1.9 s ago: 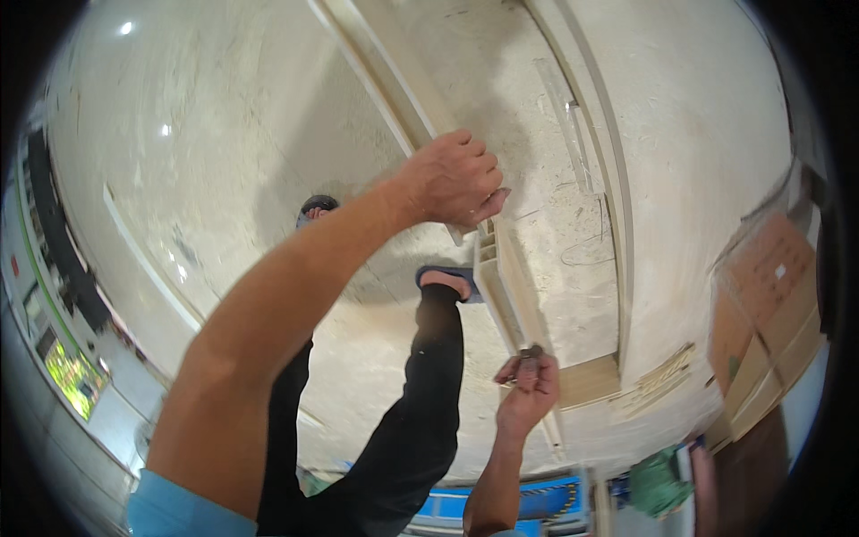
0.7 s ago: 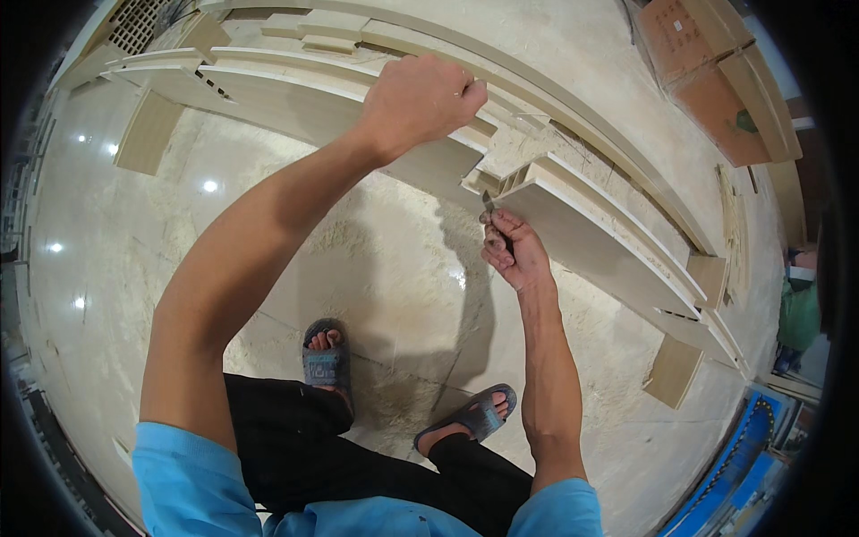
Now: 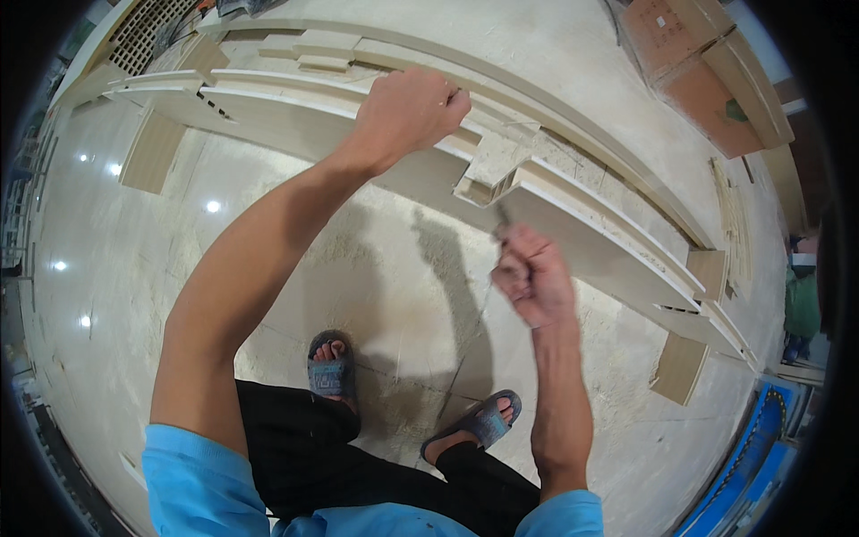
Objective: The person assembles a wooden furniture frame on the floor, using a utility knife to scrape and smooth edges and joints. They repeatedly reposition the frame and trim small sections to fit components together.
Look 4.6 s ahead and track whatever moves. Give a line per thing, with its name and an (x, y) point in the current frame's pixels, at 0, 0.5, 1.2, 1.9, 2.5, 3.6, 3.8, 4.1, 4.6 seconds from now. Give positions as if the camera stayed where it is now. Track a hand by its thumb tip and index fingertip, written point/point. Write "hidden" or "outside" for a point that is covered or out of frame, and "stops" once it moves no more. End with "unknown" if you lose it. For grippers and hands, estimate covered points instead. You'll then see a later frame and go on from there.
small metal utility knife blade: (503, 217) (509, 204) (476, 218) (521, 212) (534, 207) (662, 335) (633, 344) (623, 324) (631, 286)
long notched wooden frame board: (443, 175) (444, 172) (442, 172) (369, 131) (357, 133) (522, 208) (554, 224) (573, 235) (565, 233)
left hand: (456, 97)/(436, 112) (460, 92)/(432, 110) (461, 95)/(437, 111) (478, 109)/(454, 121) (480, 113)/(461, 117) (500, 187)/(526, 152) (482, 177)/(498, 145) (472, 168)/(488, 117) (503, 184)/(508, 112)
right hand: (527, 215)/(510, 223) (522, 212)/(508, 217) (483, 223)/(472, 232) (532, 210)/(521, 206) (545, 202)/(534, 194) (689, 342)/(687, 334) (638, 342)/(638, 335) (628, 326)/(629, 320) (618, 298)/(634, 286)

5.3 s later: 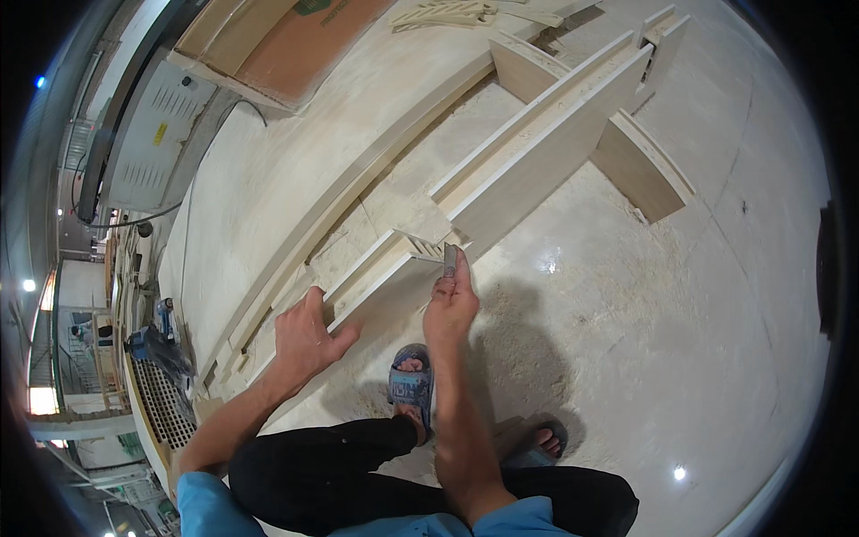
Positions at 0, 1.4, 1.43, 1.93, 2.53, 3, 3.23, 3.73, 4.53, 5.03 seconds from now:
small metal utility knife blade: (450, 260) (404, 269) (431, 267) (453, 261) (444, 262) (445, 265) (389, 249) (419, 246) (451, 218) (402, 200)
long notched wooden frame board: (383, 282) (363, 296) (367, 296) (375, 290) (372, 287) (374, 286) (352, 298) (359, 289) (324, 296) (363, 277)
left hand: (353, 326)/(321, 303) (350, 326)/(315, 313) (350, 327)/(315, 313) (350, 320)/(315, 308) (349, 317)/(314, 307) (349, 318)/(313, 304) (348, 317)/(313, 304) (346, 318)/(313, 305) (367, 211)/(411, 208) (397, 208)/(395, 221)
right hand: (448, 278)/(461, 245) (412, 301)/(424, 250) (423, 302)/(442, 253) (431, 293)/(452, 242) (425, 290)/(448, 243) (434, 292)/(459, 252) (401, 292)/(417, 242) (410, 291)/(428, 242) (423, 235)/(440, 216) (474, 106)/(491, 84)

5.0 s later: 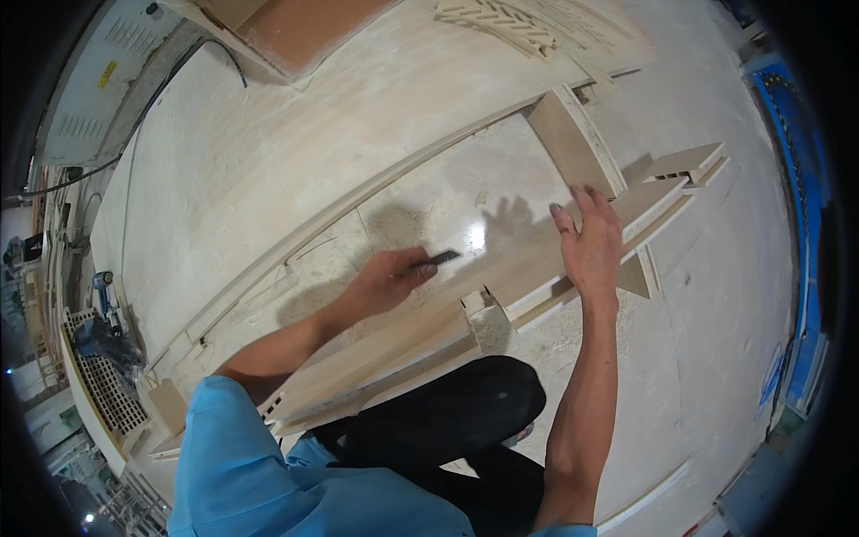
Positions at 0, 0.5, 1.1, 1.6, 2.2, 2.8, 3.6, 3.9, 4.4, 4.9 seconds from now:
small metal utility knife blade: (440, 258) (458, 303) (458, 303) (457, 301) (468, 337) (465, 304) (470, 319) (467, 301) stops
long notched wooden frame board: (409, 342) (427, 340) (425, 345) (423, 353) (439, 361) (428, 347) (432, 356) (430, 345) (438, 362) (433, 348)
left hand: (439, 270)/(427, 273) (448, 308)/(449, 305) (451, 305)/(448, 305) (450, 303)/(448, 301) (456, 333)/(462, 329) (454, 308)/(459, 302) (452, 322)/(461, 318) (456, 306)/(461, 300) (455, 345)/(464, 339) (452, 308)/(454, 304)
right hand: (548, 206)/(565, 183) (551, 219)/(563, 211) stops

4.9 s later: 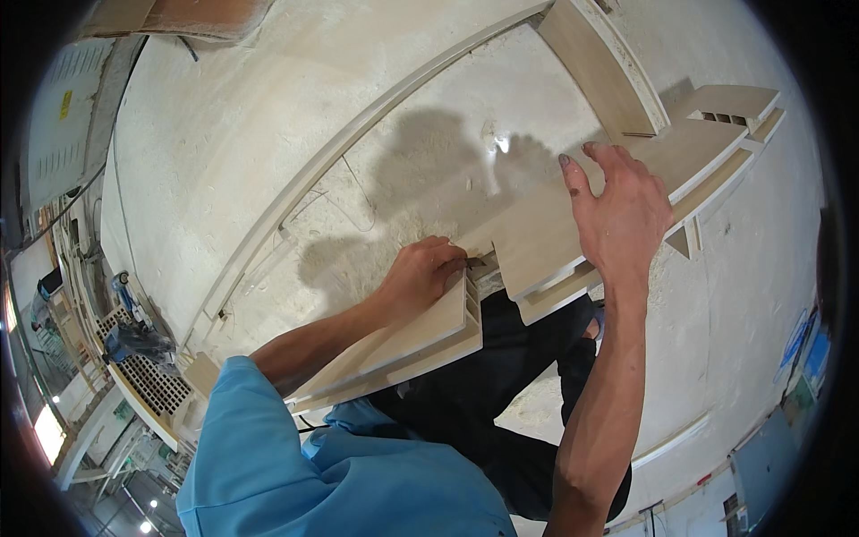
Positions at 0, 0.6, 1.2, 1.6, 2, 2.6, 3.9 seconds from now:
small metal utility knife blade: (474, 262) (474, 260) (478, 264) (485, 279) (496, 225) (625, 147) (508, 211)
long notched wooden frame board: (429, 333) (426, 332) (426, 330) (427, 339) (428, 333) (376, 339) (363, 357)
left hand: (457, 269)/(461, 263) (459, 268)/(465, 262) (463, 261)/(472, 255) (472, 281)/(470, 279) (497, 219)/(494, 219) (483, 308)/(475, 289) (440, 276)/(445, 297)
right hand: (571, 165)/(593, 151) (571, 165)/(593, 152) (573, 164)/(595, 152) (578, 162)/(598, 150) (588, 151)/(580, 146) (630, 163)/(618, 183) (513, 207)/(504, 214)

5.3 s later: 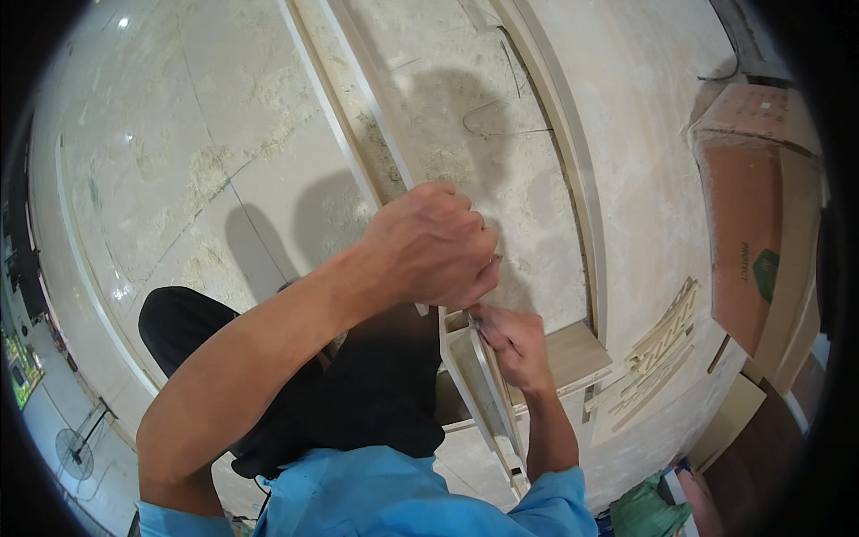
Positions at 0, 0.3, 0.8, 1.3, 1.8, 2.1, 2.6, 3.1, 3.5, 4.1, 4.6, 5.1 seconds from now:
small metal utility knife blade: (475, 320) hidden hidden hidden (470, 320) (492, 286) (476, 298) (476, 302) (476, 306) (556, 357) (382, 370) (402, 285)
long notched wooden frame board: (369, 134) (368, 140) (369, 143) (379, 144) (384, 149) (384, 138) (389, 144) (380, 140) (379, 147) (343, 172) (191, 271) (191, 271)
left hand: (480, 256)/(452, 253) (480, 258)/(451, 255) (480, 260)/(452, 256) (483, 260)/(452, 255) (483, 255)/(452, 252) (486, 258)/(451, 253) (483, 255)/(449, 253) (485, 254)/(450, 251) (487, 255)/(452, 250) (497, 233)/(480, 231) (353, 369)/(375, 373) (398, 301)/(401, 295)
right hand: (483, 321)/(474, 318) (471, 284)/(469, 283) (471, 289)/(460, 272) (474, 299)/(458, 286) (478, 329)/(457, 305) (488, 295)/(473, 270) (472, 283)/(464, 270) (483, 291)/(473, 277) (495, 311)/(477, 295) (540, 359)/(532, 355) (387, 372)/(398, 350) (502, 316)/(520, 285)

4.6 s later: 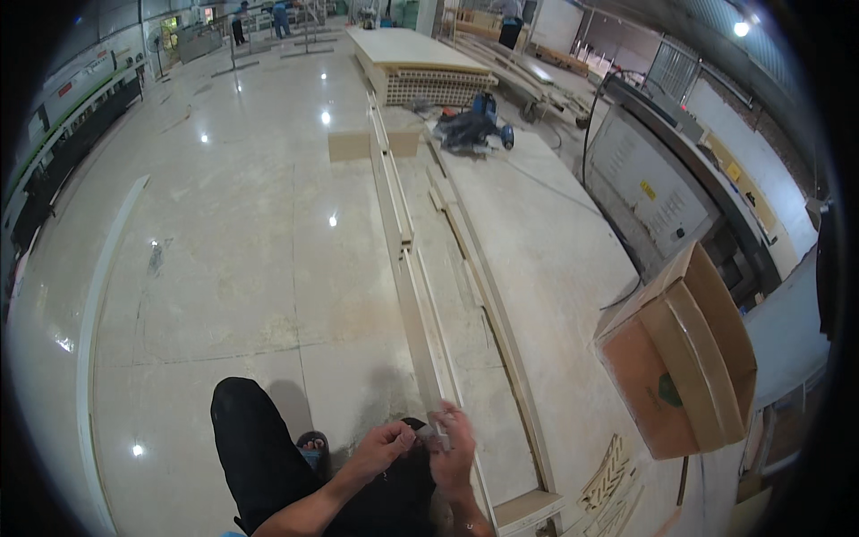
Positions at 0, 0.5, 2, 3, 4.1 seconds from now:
small metal utility knife blade: (424, 432) (419, 428) (447, 431) stops
long notched wooden frame board: (416, 302) (416, 302) (399, 367) (403, 371) (402, 374)
left hand: (408, 430)/(414, 445) (417, 435)/(415, 438) (446, 438)/(443, 440) stops
right hand: (429, 430)/(438, 415) (483, 436)/(492, 420) (491, 436)/(501, 426) (500, 440)/(507, 428) (500, 438)/(508, 427)

